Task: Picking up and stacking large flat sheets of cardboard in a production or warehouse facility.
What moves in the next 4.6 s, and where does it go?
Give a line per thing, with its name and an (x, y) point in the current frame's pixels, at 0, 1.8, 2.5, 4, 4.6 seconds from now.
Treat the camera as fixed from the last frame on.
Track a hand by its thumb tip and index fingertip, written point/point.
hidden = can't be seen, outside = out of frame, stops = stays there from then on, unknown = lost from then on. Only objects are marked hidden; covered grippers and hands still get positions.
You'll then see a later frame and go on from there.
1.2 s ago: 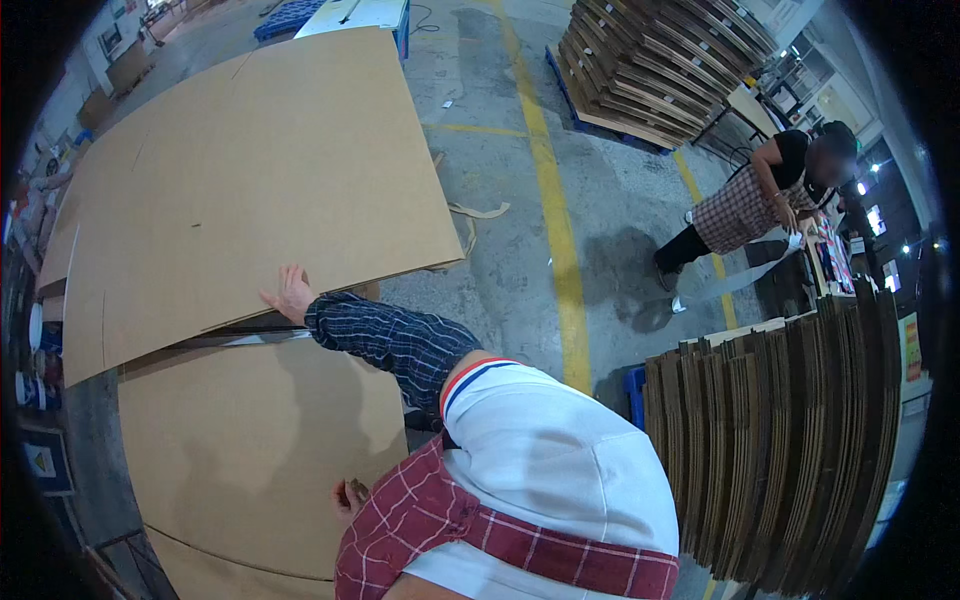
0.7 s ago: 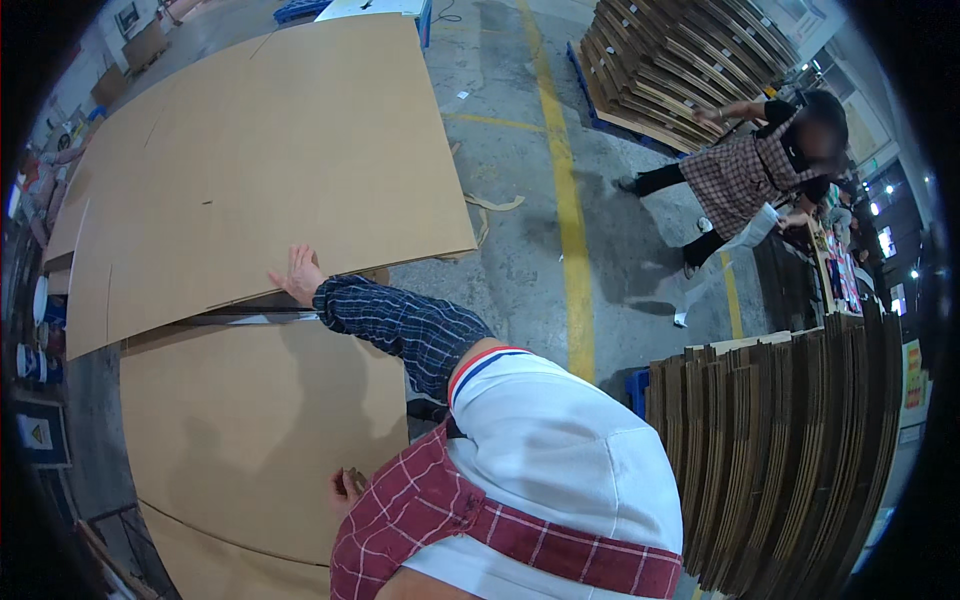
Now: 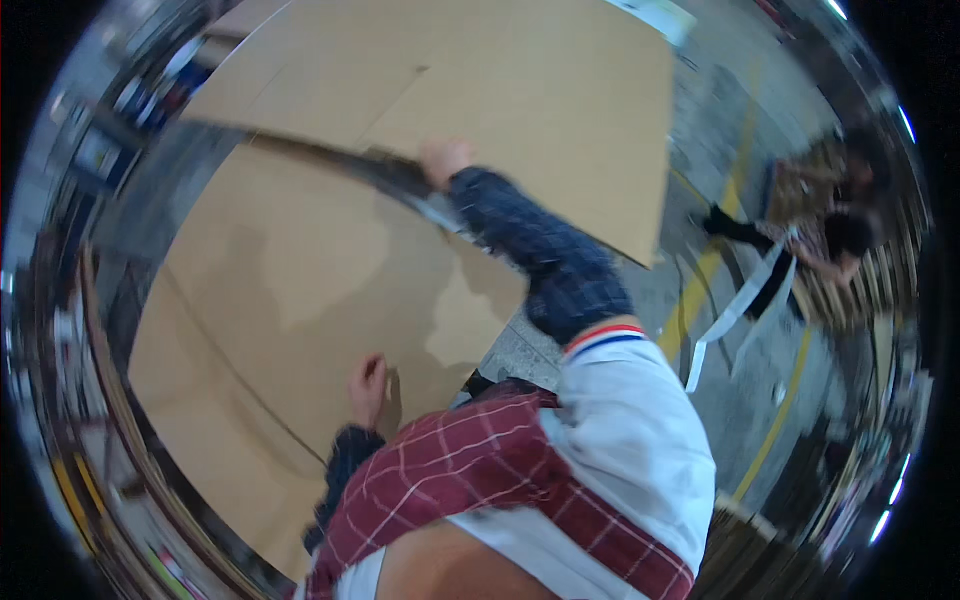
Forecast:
large slotted brown cardboard sheet: (450, 82) (307, 396) (309, 362) stops
left hand: (384, 358)/(384, 352) outside (352, 526)/(331, 508) (387, 497)/(374, 479) (387, 493)/(373, 476)
right hand: (445, 157)/(449, 153) (450, 425)/(422, 416) (434, 433)/(412, 425) (399, 487)/(388, 477) (408, 491)/(391, 480)

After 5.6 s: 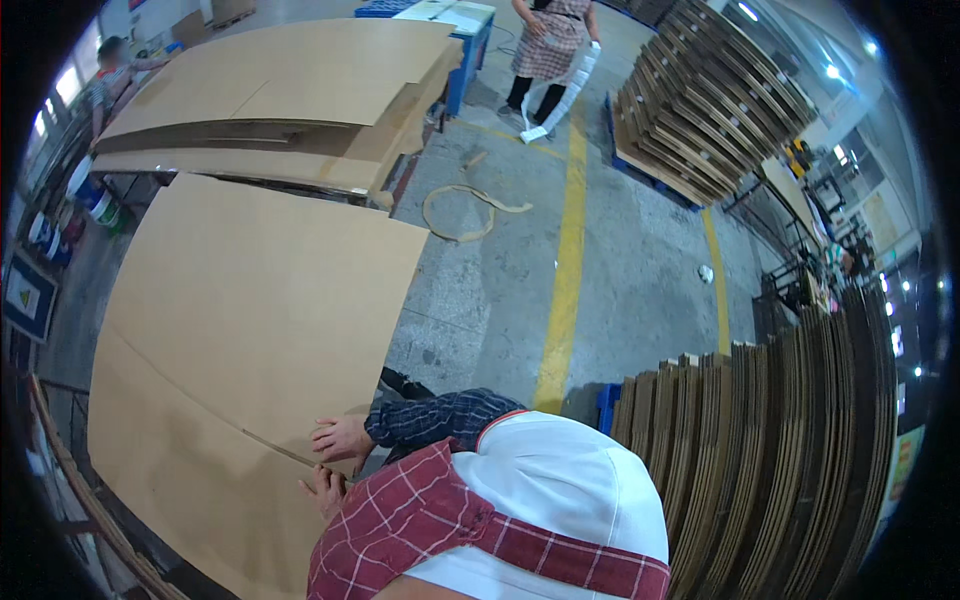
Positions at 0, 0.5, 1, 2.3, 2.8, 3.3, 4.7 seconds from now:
large slotted brown cardboard sheet: (233, 360) (226, 370) (222, 403) (226, 439) (230, 420) (221, 405) (198, 442)
left hand: (343, 484)/(337, 479) (323, 511)/(315, 505) (335, 540)/(324, 533) (361, 474)/(336, 455) (312, 447)/(296, 434) (326, 487)/(308, 465) (249, 413)/(237, 405)
right hand: (361, 470)/(324, 455) (614, 127)/(629, 125) (563, 112)/(560, 102) (386, 347)/(384, 320) (354, 258)/(350, 267) (371, 299)/(381, 304) (526, 52)/(521, 43)

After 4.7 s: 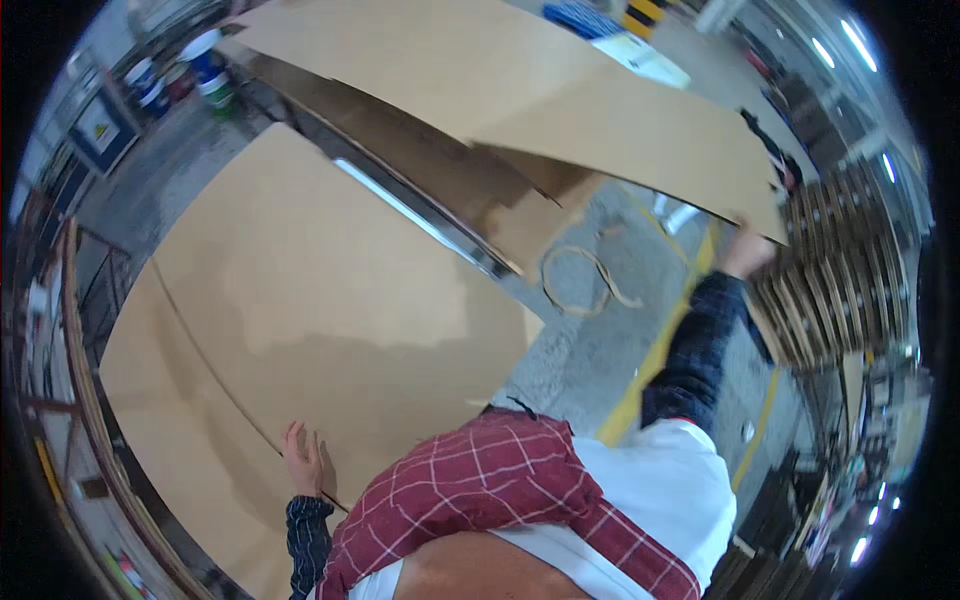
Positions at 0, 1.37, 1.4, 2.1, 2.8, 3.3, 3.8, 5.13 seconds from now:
large slotted brown cardboard sheet: (502, 82) (436, 155) (438, 160) (291, 381) (303, 416) (294, 403) (286, 384) (288, 389)
left hand: (312, 437)/(301, 424) (233, 270)/(244, 259) (230, 273)/(240, 262) (146, 563)/(129, 551) (379, 518)/(381, 496) (414, 497)/(398, 486) (424, 539)/(422, 547) (423, 520)/(415, 515)
right hand: (749, 213)/(749, 200) (708, 276)/(693, 250) (715, 284)/(702, 258) (522, 361)/(485, 356) (433, 451)/(409, 452) (435, 459)/(410, 448) (191, 274)/(187, 250) (200, 267)/(196, 247)

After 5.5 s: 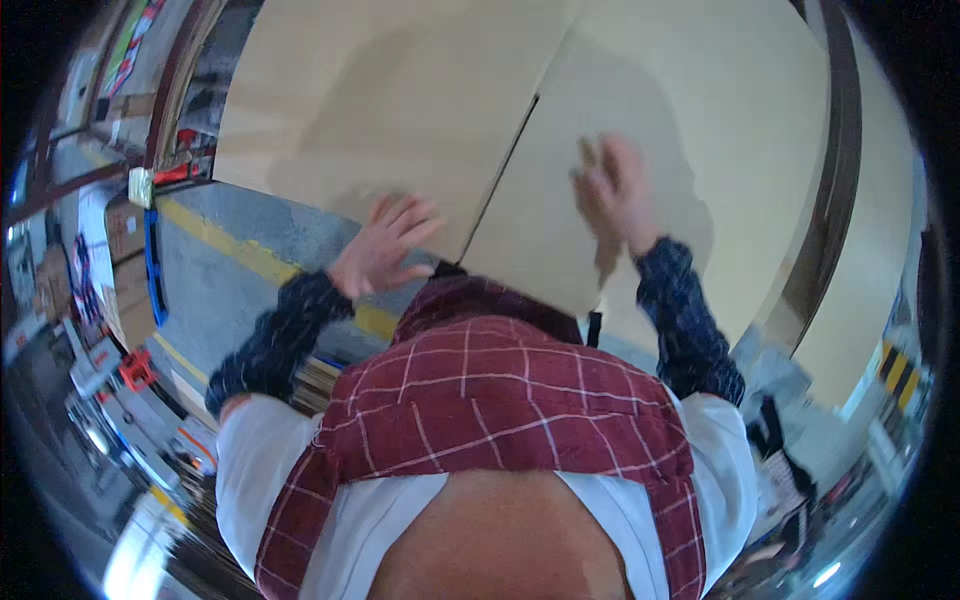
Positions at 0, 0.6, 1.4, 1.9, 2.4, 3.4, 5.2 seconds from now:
large slotted brown cardboard sheet: (525, 120) (539, 78) (546, 36) (543, 57) (528, 23) (551, 43) (551, 43)
large slotted brown cardboard sheet: (878, 225) (878, 225) (878, 225) (878, 225) (878, 225) (911, 377) (791, 222)
left hand: (423, 266)/(436, 217) (487, 212)/(511, 197) (490, 183)/(502, 165) (311, 131)/(297, 119) (260, 100)/(256, 95) outside outside
right hand: (592, 170)/(606, 134) (635, 293)/(641, 286) (696, 262)/(692, 252) (693, 283)/(693, 294) (742, 291)/(732, 285) (793, 401)/(791, 403) (692, 452)/(697, 446)

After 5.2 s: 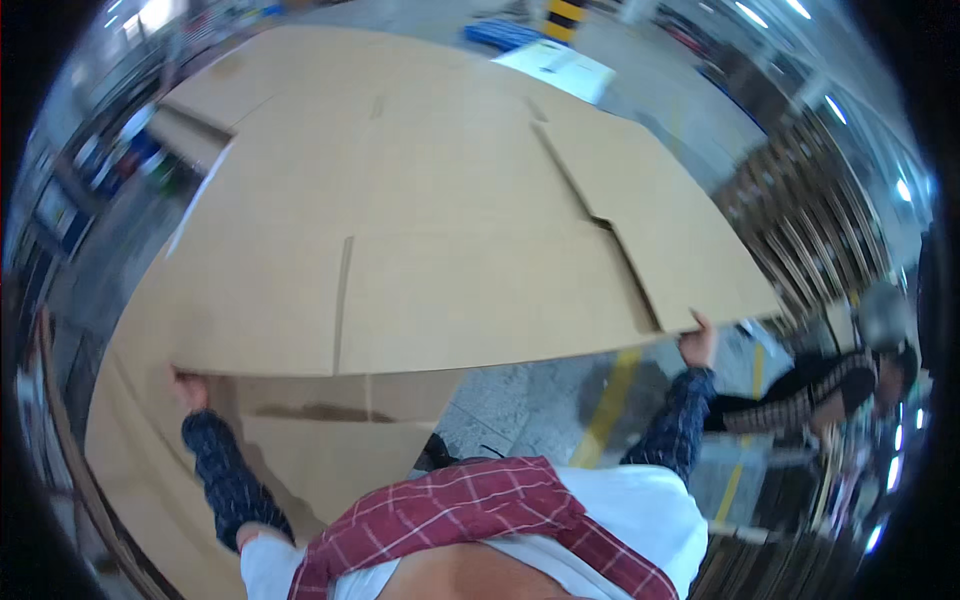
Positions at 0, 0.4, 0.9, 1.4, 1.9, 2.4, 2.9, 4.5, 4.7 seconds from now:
large slotted brown cardboard sheet: (420, 225) (401, 254) outside outside (326, 591) outside (406, 595) (345, 563) outside
left hand: (149, 398)/(148, 390) (80, 394)/(80, 378) unknown
right hand: (670, 289)/(664, 281) (645, 317)/(640, 305) (456, 408)/(444, 405) (454, 502)/(441, 499) (463, 497)/(453, 501) (480, 531)/(477, 516) (466, 520)/(440, 531) (476, 544)/(467, 536) (372, 532)/(359, 528)

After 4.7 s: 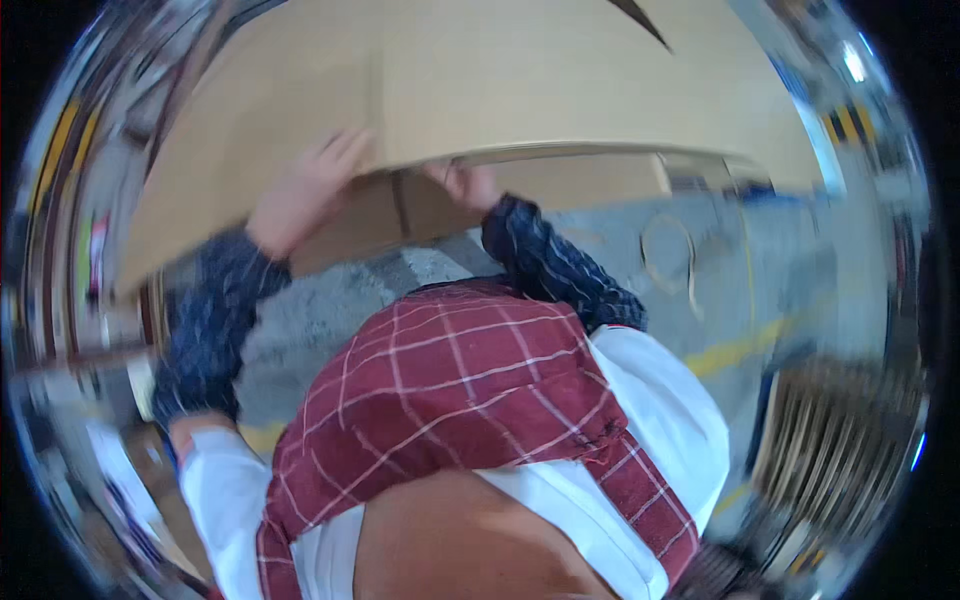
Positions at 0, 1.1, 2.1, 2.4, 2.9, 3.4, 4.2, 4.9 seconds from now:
large slotted brown cardboard sheet: (450, 90) (283, 31) (423, 103) (383, 123) (413, 115) (416, 130) (397, 200) (408, 218)
left hand: (351, 178)/(381, 131) (455, 155)/(425, 140) (450, 199)/(443, 203) (435, 213)/(436, 213) (488, 215)/(489, 206) (410, 256)/(420, 248) (218, 395)/(227, 379) (202, 388)/(210, 371)
right hand: (457, 154)/(447, 152) outside (622, 103)/(629, 119) (585, 121)/(583, 135) (598, 151)/(584, 164) (616, 228)/(597, 231) (556, 263)/(554, 252) (662, 207)/(651, 203)

